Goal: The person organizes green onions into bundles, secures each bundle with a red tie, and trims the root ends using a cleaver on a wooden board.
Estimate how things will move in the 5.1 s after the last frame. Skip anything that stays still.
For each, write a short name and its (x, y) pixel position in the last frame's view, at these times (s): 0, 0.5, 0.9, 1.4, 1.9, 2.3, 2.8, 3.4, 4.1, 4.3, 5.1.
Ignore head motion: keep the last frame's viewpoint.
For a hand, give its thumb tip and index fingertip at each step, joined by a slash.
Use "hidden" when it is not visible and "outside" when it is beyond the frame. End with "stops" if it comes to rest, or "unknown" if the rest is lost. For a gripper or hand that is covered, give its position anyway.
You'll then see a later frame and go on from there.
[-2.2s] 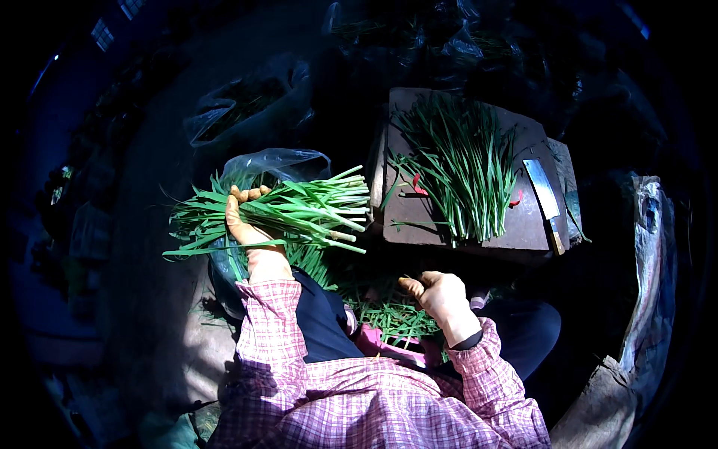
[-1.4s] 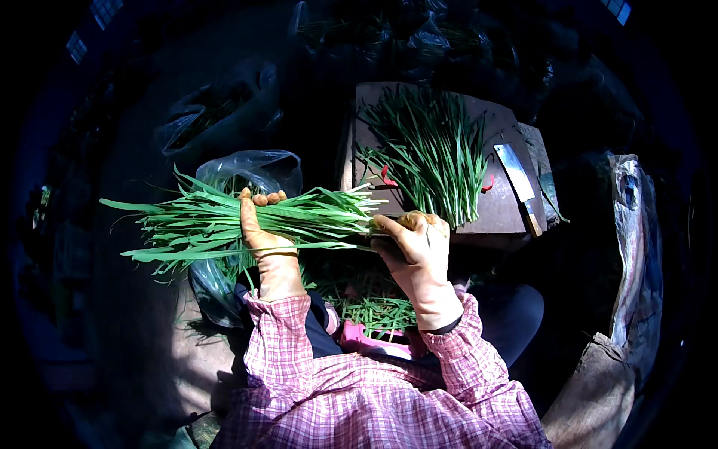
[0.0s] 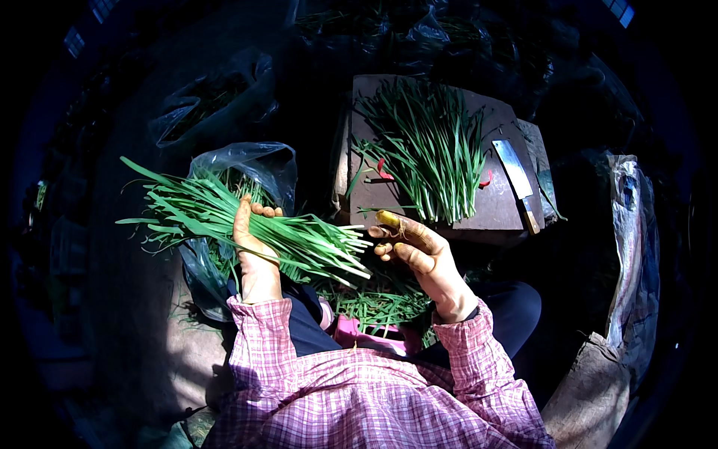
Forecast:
small bunch of green onions: (256, 230) (275, 218) (275, 212) (314, 216) (380, 162) (381, 209) (374, 235) (383, 248) (305, 209) (200, 187) (306, 326)
left hand: (243, 199)/(250, 196) (295, 204)/(295, 201) (254, 197)/(262, 194) (305, 227)/(306, 194) (124, 268)/(157, 216) (395, 273)/(391, 182) (389, 254)/(391, 232) (394, 259)/(387, 236) (324, 223)/(327, 200) (220, 226)/(227, 198) (324, 340)/(326, 312)
right hand: (395, 248)/(386, 215) (404, 218)/(395, 187) (390, 256)/(368, 234) (443, 153)/(429, 136) (403, 69)/(397, 39) (360, 124)/(356, 88) (451, 98)/(388, 102) (390, 163)/(395, 147) (465, 169)/(441, 165) (419, 243)/(414, 247) (407, 286)/(406, 275)

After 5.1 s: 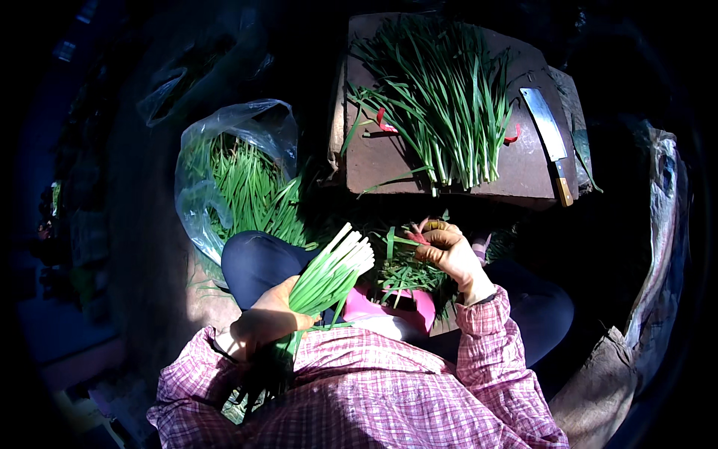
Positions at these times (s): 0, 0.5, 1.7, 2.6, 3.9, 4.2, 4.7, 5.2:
small bunch of green onions: (301, 303) (306, 317) (304, 306) (270, 294) (271, 265) (288, 258) (312, 279) (359, 211)
small red cloth: (417, 238) (401, 250) (392, 246) (428, 258) hidden hidden hidden hidden
left hand: (319, 320)/(325, 286) (312, 331)/(319, 297) (311, 320)/(318, 288) (275, 297)/(285, 266) (275, 262)/(301, 230) (287, 268)/(301, 227) (330, 300)/(344, 261) (291, 257)/(262, 171)
right hand: (418, 256)/(418, 243) (402, 253)/(405, 240) (378, 261)/(378, 237) (424, 246)/(425, 225) (405, 217)/(402, 205) (360, 242)/(365, 239) (407, 244)/(385, 192) (422, 78)/(407, 54)

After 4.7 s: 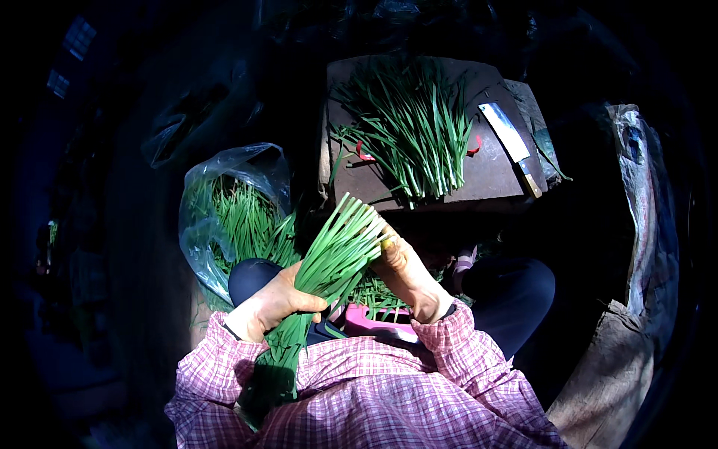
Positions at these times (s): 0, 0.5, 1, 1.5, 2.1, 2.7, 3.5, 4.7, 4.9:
small bunch of green onions: (312, 286) (344, 218) (305, 222) (283, 198) (424, 125) (427, 130) (427, 130) hidden hidden
left hand: (329, 305)/(338, 273) (293, 255)/(266, 191) (278, 222)/(344, 184) (327, 227)/(324, 193) (395, 111)/(353, 117) (437, 141)/(394, 97) (392, 136)/(388, 129) (413, 153)/(406, 144) (415, 149)/(409, 146)
right hand: (387, 243)/(366, 209) (370, 108)/(361, 94) (377, 190)/(378, 154) (357, 289)/(356, 261) (405, 158)/(404, 167) (414, 246)/(409, 253) (431, 162)/(430, 151) (427, 153)/(431, 146) (426, 153)/(431, 146)

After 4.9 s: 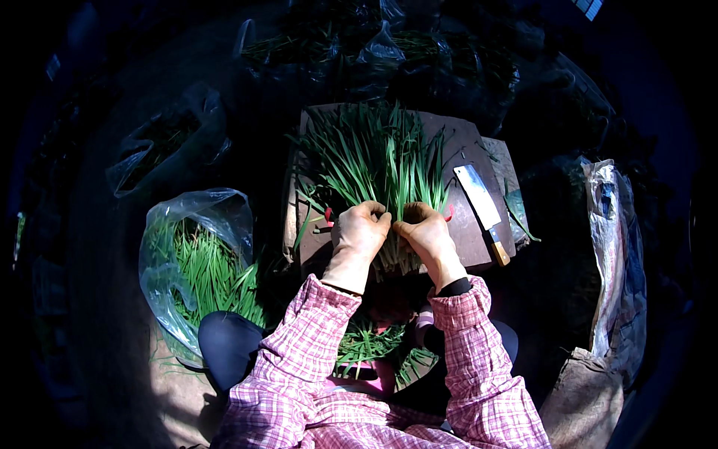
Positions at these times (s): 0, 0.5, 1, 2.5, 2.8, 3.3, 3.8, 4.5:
large bundle of green onions: (381, 174) (381, 174) (381, 174) (381, 174) (381, 174) (388, 182) (371, 164) (369, 209)
red tie: (329, 214) (329, 214) (329, 214) (326, 217) (332, 218) (336, 200) (385, 206) (421, 256)
single green onion leaf: hidden (351, 211) (313, 207) hidden hidden hidden hidden hidden
left hand: (385, 216)/(379, 210) (371, 218)/(372, 217) (333, 239)/(342, 236) (329, 237)/(324, 221) (333, 227)/(328, 217) (344, 205)/(339, 207) (393, 213)/(386, 214) (411, 258)/(417, 250)
right hand: (397, 222)/(402, 212) (385, 221)/(405, 210) (387, 222)/(405, 211) (441, 200)/(445, 201) (438, 216)/(446, 214) (447, 197)/(451, 199) (416, 175)/(415, 169) (411, 208)/(412, 199)

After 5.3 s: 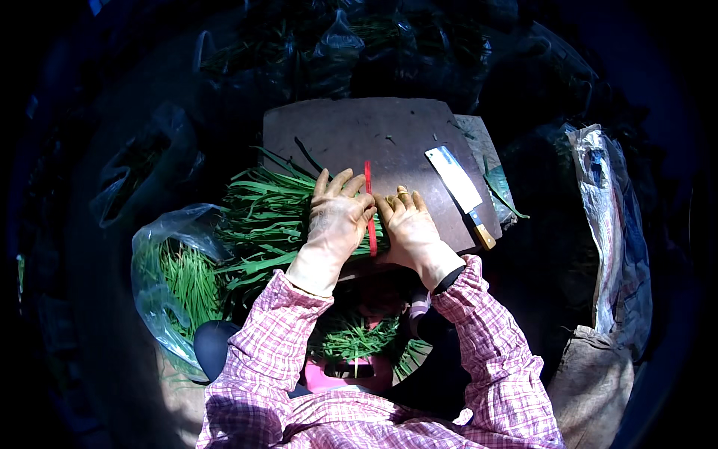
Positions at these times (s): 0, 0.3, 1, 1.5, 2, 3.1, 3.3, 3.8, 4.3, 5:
red tie: (370, 213) (367, 185) (373, 185) (370, 213) (370, 206) (367, 195) (368, 223) (372, 218) (374, 221) (368, 225)
left hand: (373, 212)/(370, 203) (377, 236)/(373, 231) (398, 229)/(399, 226) (368, 182)/(363, 181) (369, 188)/(362, 185) (368, 198)/(364, 200) (370, 202)/(366, 198) (372, 229)/(368, 211) (372, 234)/(373, 228) (355, 208)/(352, 214)
right hand: (378, 255)/(381, 194) (378, 237)/(383, 206) (389, 231)/(385, 203) (380, 235)/(385, 206) (386, 173)/(388, 174) (361, 219)/(366, 220) (377, 202)/(380, 196) (369, 215)/(374, 186) (374, 202)/(376, 196) (375, 202)/(382, 200)

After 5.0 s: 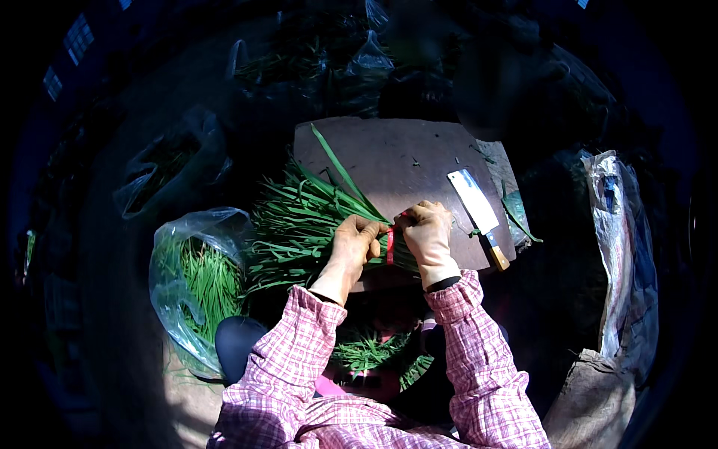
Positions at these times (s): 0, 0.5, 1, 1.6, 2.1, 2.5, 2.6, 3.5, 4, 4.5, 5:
large bundle of green onions: (331, 227) (331, 227) (331, 227) (331, 227) (335, 224) (348, 231) (339, 231) (322, 232) (322, 231) (326, 223) (314, 240)
cleaver with wooden handle: (477, 210) (477, 210) (477, 210) (477, 210) (477, 210) (474, 208) (471, 205) (427, 242) (412, 209) (444, 224) (439, 231)
left hand: (379, 224)/(376, 229) (400, 239)/(377, 191) (392, 213)/(391, 209) (369, 229)/(371, 213) (386, 212)/(384, 205) (392, 266)/(408, 222) (384, 261)/(398, 216) (390, 251)/(385, 218) (392, 252)/(390, 224) (388, 262)/(388, 201) (377, 263)/(381, 218)
right hand: (398, 219)/(405, 218) (383, 223)/(388, 214) (398, 236)/(400, 230) (402, 221)/(397, 209) (396, 238)/(401, 231) (485, 247)/(491, 223) (486, 246)/(491, 218) (426, 279)/(429, 284) (418, 251)/(418, 253) (439, 261)/(445, 260) (431, 268)/(433, 272)

